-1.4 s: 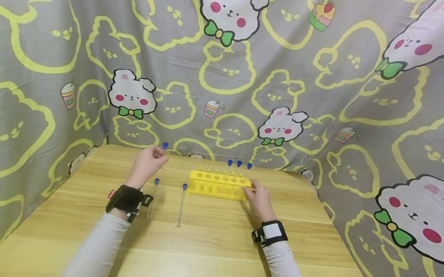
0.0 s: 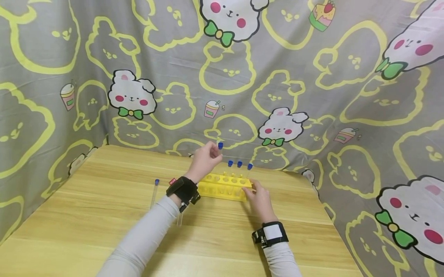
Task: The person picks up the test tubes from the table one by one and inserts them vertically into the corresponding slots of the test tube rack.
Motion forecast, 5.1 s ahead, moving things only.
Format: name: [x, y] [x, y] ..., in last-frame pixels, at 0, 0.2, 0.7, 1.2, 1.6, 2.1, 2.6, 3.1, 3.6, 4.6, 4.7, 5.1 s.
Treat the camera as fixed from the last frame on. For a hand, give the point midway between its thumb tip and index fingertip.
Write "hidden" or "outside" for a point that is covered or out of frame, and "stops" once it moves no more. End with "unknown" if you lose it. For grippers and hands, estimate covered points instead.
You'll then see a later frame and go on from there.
clear test tube with blue cap: [219, 164] [219, 166] [218, 172] [219, 177] stops
clear test tube with blue cap: [153, 199] [153, 199] [153, 199] [153, 199] [153, 199] [153, 199] [153, 199] [153, 199] [152, 201] [156, 191] [158, 188] [166, 173]
left hand: [225, 155] [226, 156] [225, 164] [224, 171] [224, 171] [225, 169] [197, 159] [159, 180] [156, 190] [161, 180] [163, 176] [170, 159]

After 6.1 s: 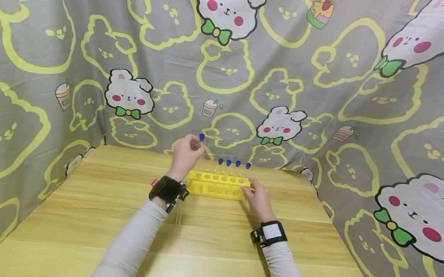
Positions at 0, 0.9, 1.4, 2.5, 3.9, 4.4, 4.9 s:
clear test tube with blue cap: [200, 157] [210, 167] [209, 174] stops
left hand: [206, 145] [216, 157] [215, 164] [215, 167] [184, 196] [187, 198] [183, 193]

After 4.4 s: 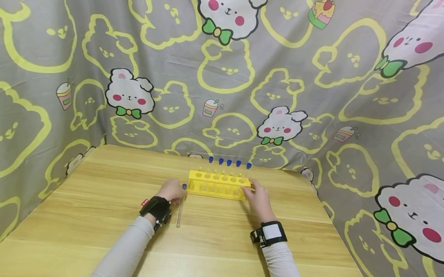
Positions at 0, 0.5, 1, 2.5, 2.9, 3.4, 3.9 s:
clear test tube with blue cap: [181, 206] [178, 203] [176, 197] [196, 163] [199, 168] [199, 173] [199, 174]
left hand: [187, 198] [183, 193] [183, 183] [202, 151] [205, 158] [204, 164] [204, 165]

